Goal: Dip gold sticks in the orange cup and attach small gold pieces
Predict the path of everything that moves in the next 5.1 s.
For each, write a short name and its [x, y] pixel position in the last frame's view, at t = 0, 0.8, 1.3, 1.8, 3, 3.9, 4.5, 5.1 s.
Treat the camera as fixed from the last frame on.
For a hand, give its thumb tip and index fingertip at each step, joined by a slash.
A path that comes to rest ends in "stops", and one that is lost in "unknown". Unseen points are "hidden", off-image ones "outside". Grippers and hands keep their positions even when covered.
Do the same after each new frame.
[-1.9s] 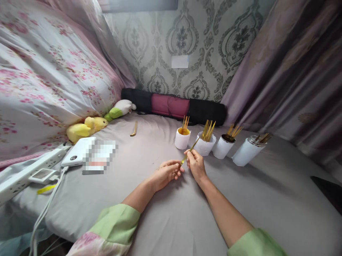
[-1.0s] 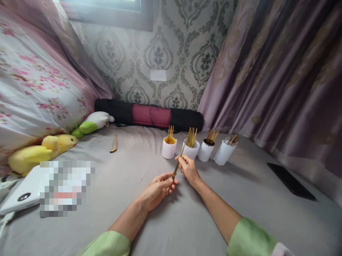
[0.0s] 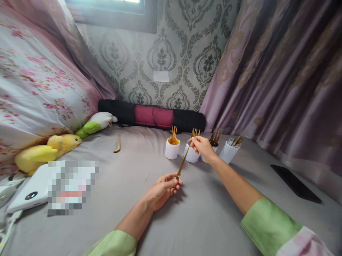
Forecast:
small gold spoon: [183, 161] [183, 157] [188, 142] [188, 130] [179, 133] [177, 136] stops
left hand: [179, 181]/[179, 175] [176, 176]/[176, 173] [172, 173]/[174, 171] stops
right hand: [191, 137]/[190, 141] [192, 136]/[192, 140] [201, 124]/[200, 128] [203, 116]/[200, 119] [184, 118]/[182, 122] [179, 126]/[178, 129] [179, 126]/[177, 129] [181, 129]/[179, 130]

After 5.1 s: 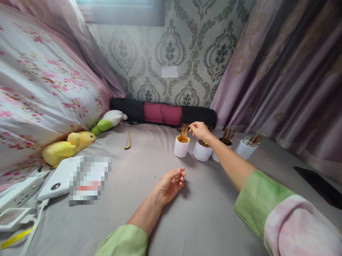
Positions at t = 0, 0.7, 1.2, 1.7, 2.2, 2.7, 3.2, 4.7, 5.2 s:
left hand: [181, 170]/[183, 169] [182, 171]/[184, 169] [181, 171]/[183, 169] [180, 171]/[181, 170] [178, 169]/[179, 169] [170, 165]/[170, 163] [155, 153]/[154, 151] unknown
right hand: [190, 126]/[188, 128] [199, 127]/[197, 130] [198, 134]/[195, 140] [186, 149]/[183, 156] [182, 158]/[179, 164] stops

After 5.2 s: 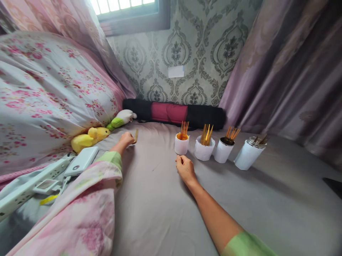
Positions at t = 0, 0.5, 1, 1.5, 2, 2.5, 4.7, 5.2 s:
small gold spoon: [136, 137] [136, 136] [137, 135] [137, 135] [137, 135] [137, 135] hidden [143, 136]

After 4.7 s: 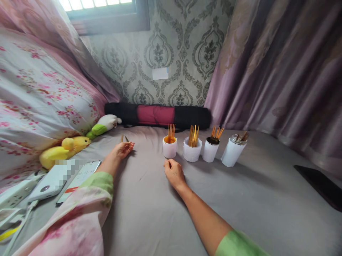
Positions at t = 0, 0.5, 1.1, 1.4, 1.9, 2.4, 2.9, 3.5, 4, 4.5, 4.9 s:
small gold spoon: hidden [128, 142] [135, 146] [139, 148] [146, 152] [151, 155] [157, 150] [165, 158] stops

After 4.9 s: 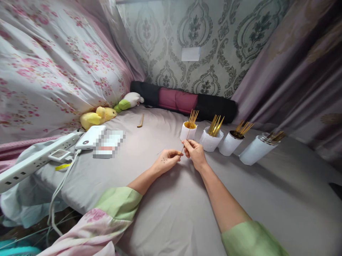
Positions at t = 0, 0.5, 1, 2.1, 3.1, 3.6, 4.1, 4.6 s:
small gold spoon: [185, 142] [186, 142] [186, 141] [191, 138] [193, 140] [193, 141] [195, 135] [209, 114]
left hand: [180, 158]/[185, 156] [182, 158]/[184, 155] [182, 157]/[183, 154] [182, 157]/[183, 153] [182, 159]/[184, 154] [183, 157]/[184, 154] [179, 151]/[182, 150] [178, 150]/[181, 149]
right hand: [185, 141]/[182, 143] [186, 140]/[183, 142] [187, 140]/[183, 142] [188, 139]/[186, 140] [206, 120]/[203, 125] [205, 119]/[206, 124] [210, 112]/[211, 118] [230, 95]/[227, 101]

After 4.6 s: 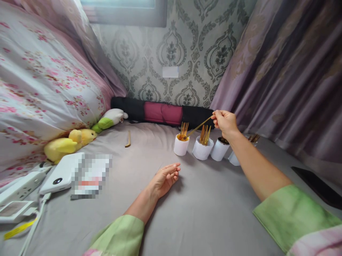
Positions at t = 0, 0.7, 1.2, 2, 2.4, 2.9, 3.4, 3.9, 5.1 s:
small gold spoon: [199, 126] [193, 129] [189, 132] [187, 133] [186, 134] [186, 134] [186, 132] [186, 132] hidden
right hand: [215, 108]/[213, 114] [203, 111]/[202, 115] [194, 117]/[193, 120] [192, 123]/[189, 126] [190, 124]/[188, 126] [189, 124]/[187, 126] [189, 125]/[187, 127] [192, 124]/[190, 126] [197, 133]/[194, 137]

